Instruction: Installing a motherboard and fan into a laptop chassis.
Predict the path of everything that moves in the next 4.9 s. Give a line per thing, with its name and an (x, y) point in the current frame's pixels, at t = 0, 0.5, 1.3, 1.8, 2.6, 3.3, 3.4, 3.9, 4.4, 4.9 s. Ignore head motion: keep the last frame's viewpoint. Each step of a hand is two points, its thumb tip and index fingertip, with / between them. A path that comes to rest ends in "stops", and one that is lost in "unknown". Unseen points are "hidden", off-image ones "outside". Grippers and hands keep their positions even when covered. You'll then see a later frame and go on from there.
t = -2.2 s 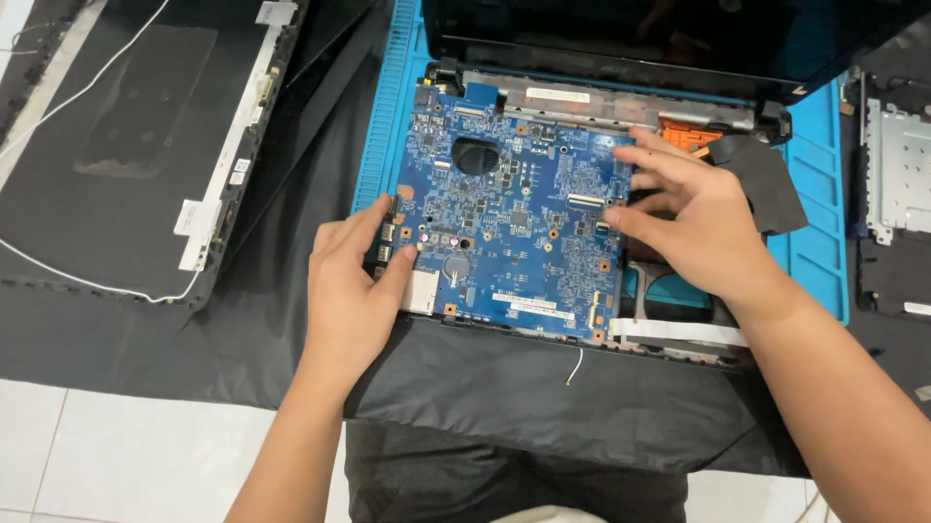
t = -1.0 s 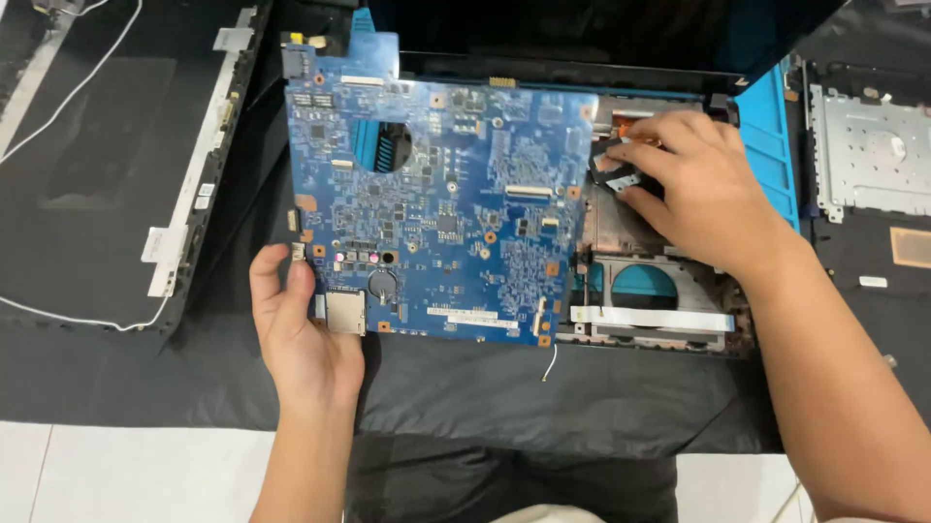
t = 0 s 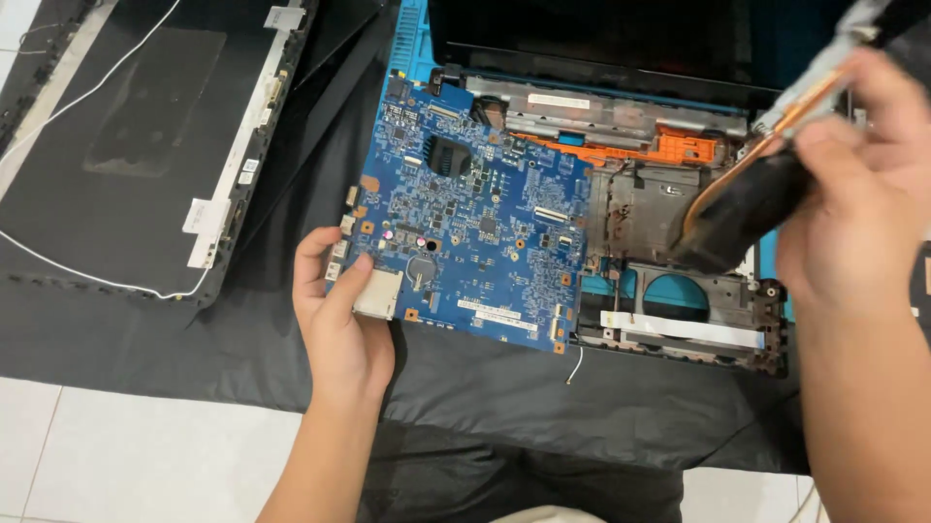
blue laptop motherboard: (471, 221) (348, 212) (499, 277) (510, 275) (522, 275) (525, 276) (524, 276) (527, 276) (526, 276) (521, 281)
black cooling fan with copper heat pipe: (759, 182) (673, 209) (756, 187) (713, 206) (694, 216) (673, 241) (676, 242) (695, 247) (653, 200) (560, 239)
left hand: (364, 257)/(338, 232) (230, 396)/(157, 323) (570, 427)/(591, 395) (596, 402)/(617, 369) (627, 416)/(637, 374) (408, 287)/(398, 277) (417, 281)/(400, 261) (425, 289)/(401, 254) stops
right hand: (808, 135)/(846, 59) (690, 158)/(671, 122) (778, 138)/(764, 108) (728, 156)/(707, 121) (710, 160)/(693, 129) (676, 188)/(660, 149) (676, 188)/(660, 149) (690, 192)/(669, 155) (635, 143)/(605, 105) (510, 217)/(480, 201)

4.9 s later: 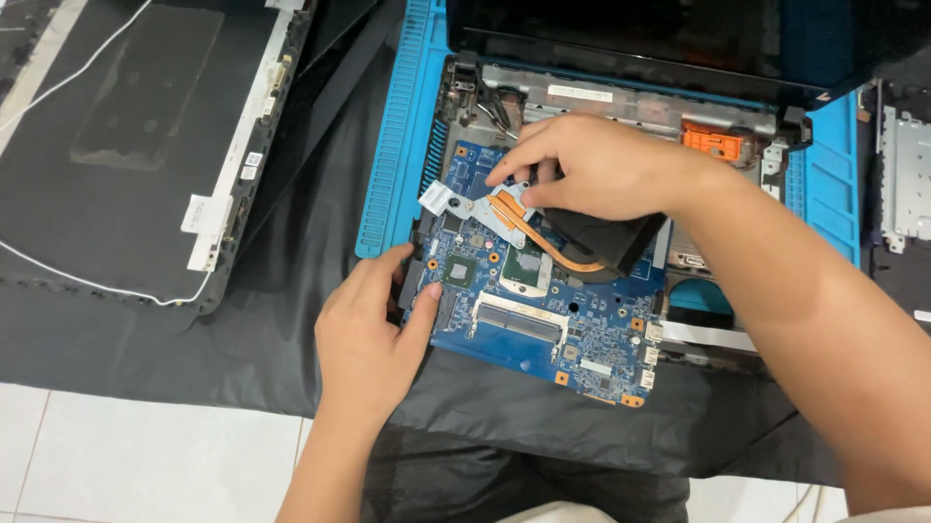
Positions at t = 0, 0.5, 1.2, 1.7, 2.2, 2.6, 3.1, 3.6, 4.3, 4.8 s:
black cooling fan with copper heat pipe: (579, 232) (566, 223) (557, 216) (569, 197) (570, 202) (573, 201) (597, 188) (615, 239) (635, 270) (561, 199)
left hand: (436, 287)/(408, 248) (434, 285)/(406, 247) (436, 285)/(409, 247) (435, 286)/(408, 248) (436, 287)/(406, 248) (436, 286)/(407, 247) (435, 289)/(405, 250) (400, 251)/(397, 216) (628, 230)/(640, 151) (541, 196)/(532, 135)
right hand: (524, 206)/(491, 188) (588, 294)/(571, 172) (564, 280)/(566, 171) (591, 251)/(575, 167) (575, 260)/(574, 159) (577, 268)/(586, 150) (590, 251)/(617, 137) (633, 211)/(605, 176) (633, 241)/(606, 202) (642, 174)/(619, 112)

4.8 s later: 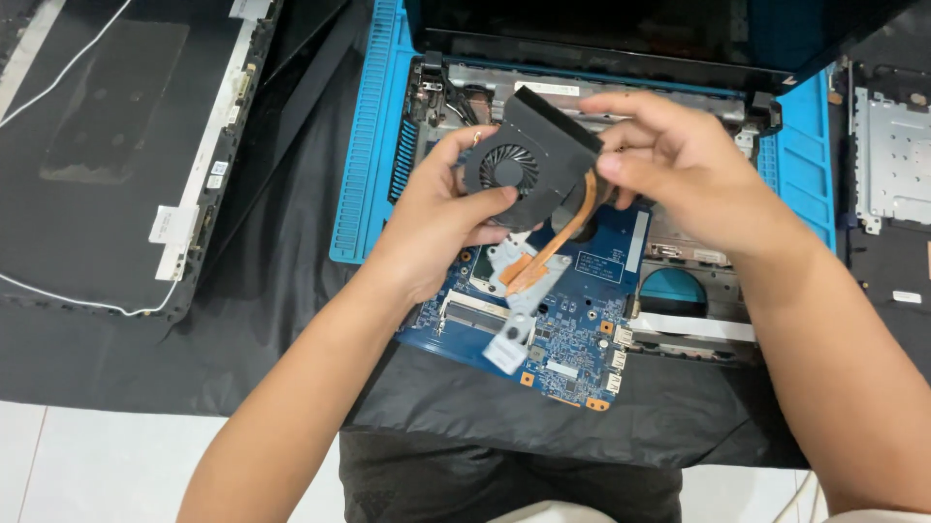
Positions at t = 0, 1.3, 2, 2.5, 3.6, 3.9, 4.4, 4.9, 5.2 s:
black cooling fan with copper heat pipe: (531, 196) (559, 208) (548, 216) (551, 227) (556, 216) stops
left hand: (510, 194)/(500, 134) (437, 250)/(458, 180) (431, 249)/(448, 210) (440, 264)/(453, 223) (418, 263)/(433, 215) (417, 252)/(430, 216) (413, 234)/(421, 196) (423, 248)/(429, 219) (433, 274)/(435, 235)
right hand: (606, 168)/(581, 107) (622, 162)/(601, 140) (588, 209)/(591, 164) (603, 289)/(578, 170) (602, 265)/(588, 168) (603, 270)/(582, 177) (597, 272)/(583, 176) (609, 269)/(588, 177) (609, 266)/(588, 177)

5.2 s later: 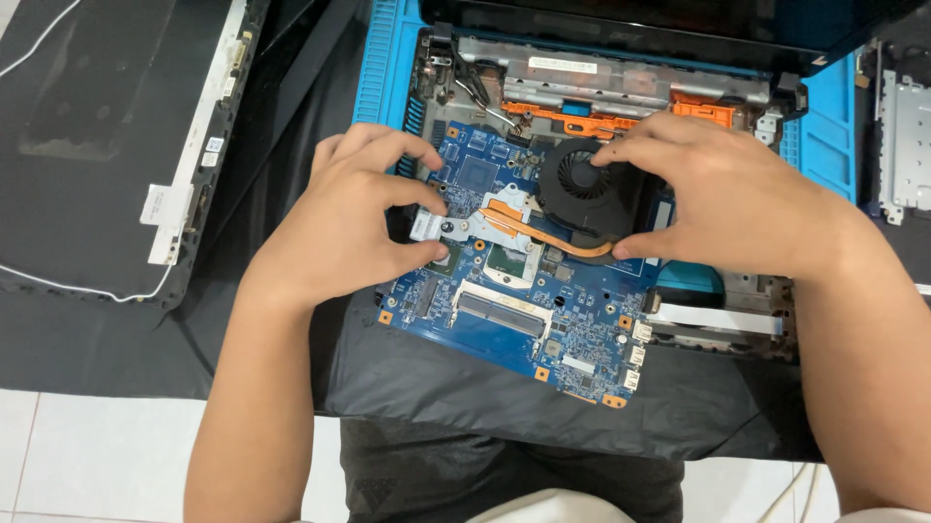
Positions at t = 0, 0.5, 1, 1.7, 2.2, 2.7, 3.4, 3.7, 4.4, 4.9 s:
black cooling fan with copper heat pipe: (570, 206) (569, 212) (567, 217) (581, 231) stops
left hand: (437, 261)/(439, 220) (434, 254)/(432, 217) (443, 256)/(438, 226) (459, 278)/(454, 255) (460, 262)/(459, 255) (450, 255)/(454, 239) (437, 252)/(455, 232) (461, 265)/(466, 253) (484, 280)/(493, 265) (477, 279)/(489, 263)
right hand: (624, 254)/(605, 158) (621, 269)/(610, 170) (626, 274)/(603, 168) (646, 282)/(626, 188) (631, 274)/(625, 214) (622, 261)/(600, 180) (609, 262)/(597, 182) (611, 262)/(594, 185) (620, 282)/(599, 190) (614, 286)/(597, 196)

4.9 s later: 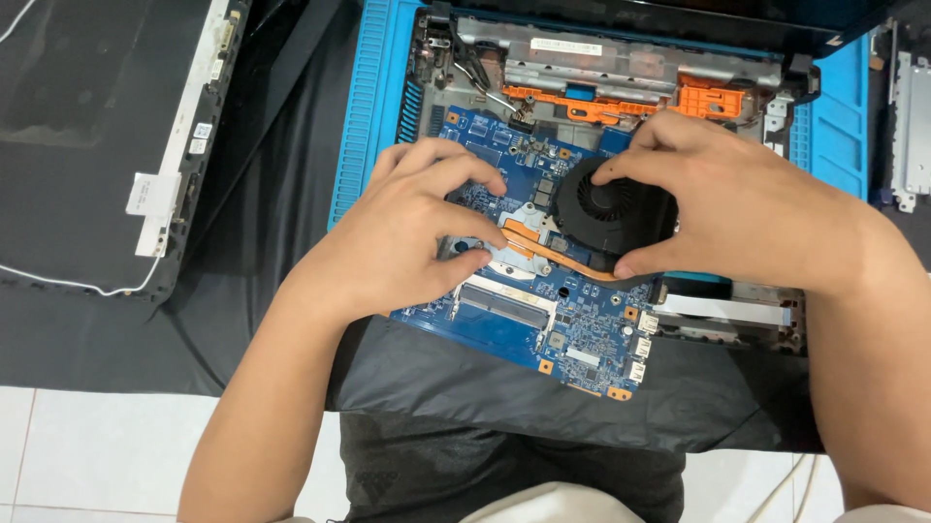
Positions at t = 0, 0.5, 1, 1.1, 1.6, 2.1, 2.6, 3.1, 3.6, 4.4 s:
left hand: (481, 269)/(494, 252) (491, 276)/(509, 261) (490, 276)/(504, 254) (491, 278)/(504, 258) (489, 285)/(502, 265) (491, 286)/(504, 264) (487, 283)/(513, 256) (490, 280)/(516, 255) (494, 294)/(512, 250) (497, 281)/(522, 242)
right hand: (622, 275)/(607, 181) (624, 279)/(607, 184) (617, 279)/(604, 177) (621, 277)/(607, 179) (622, 281)/(609, 189) (619, 278)/(612, 191) (675, 226)/(645, 160) (661, 203)/(656, 142) unknown

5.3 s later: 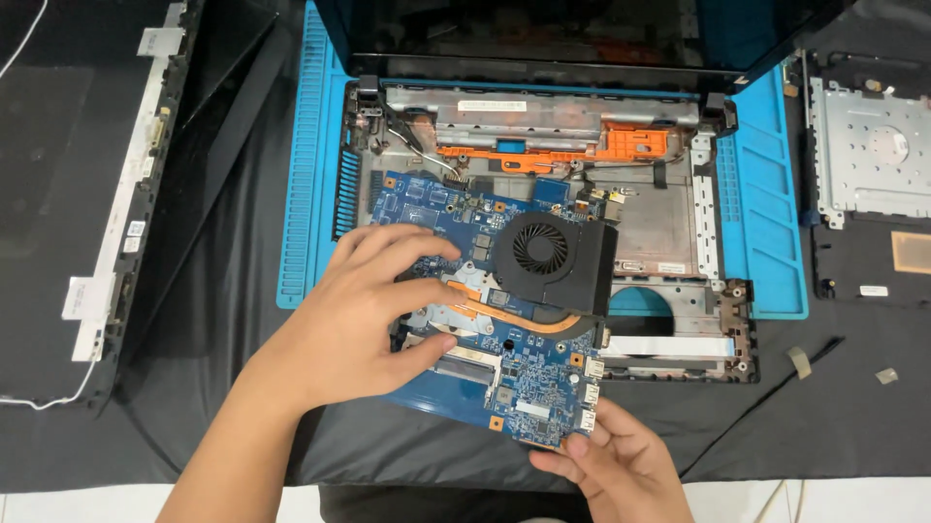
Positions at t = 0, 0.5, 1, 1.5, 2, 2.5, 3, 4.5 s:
blue laptop motherboard: (483, 308) (487, 300) (486, 301) (485, 299) (485, 291) (481, 285) (475, 274) (471, 273)
black cooling fan with copper heat pipe: (529, 276) (531, 268) (526, 268) (529, 264) (529, 260) (524, 256) (517, 238) (522, 233)
left hand: (444, 349)/(459, 307) (445, 347)/(457, 305) (444, 351)/(454, 303) (431, 424)/(465, 299) (435, 415)/(464, 289) (430, 407)/(459, 284) (439, 403)/(458, 270) (355, 205)/(363, 186)
right hand: (576, 435)/(561, 394) (589, 426)/(575, 380) (586, 429)/(577, 399) (654, 212)/(667, 179) (599, 200)/(609, 186) (614, 206)/(598, 163) (624, 206)/(612, 134) (612, 245)/(596, 158)

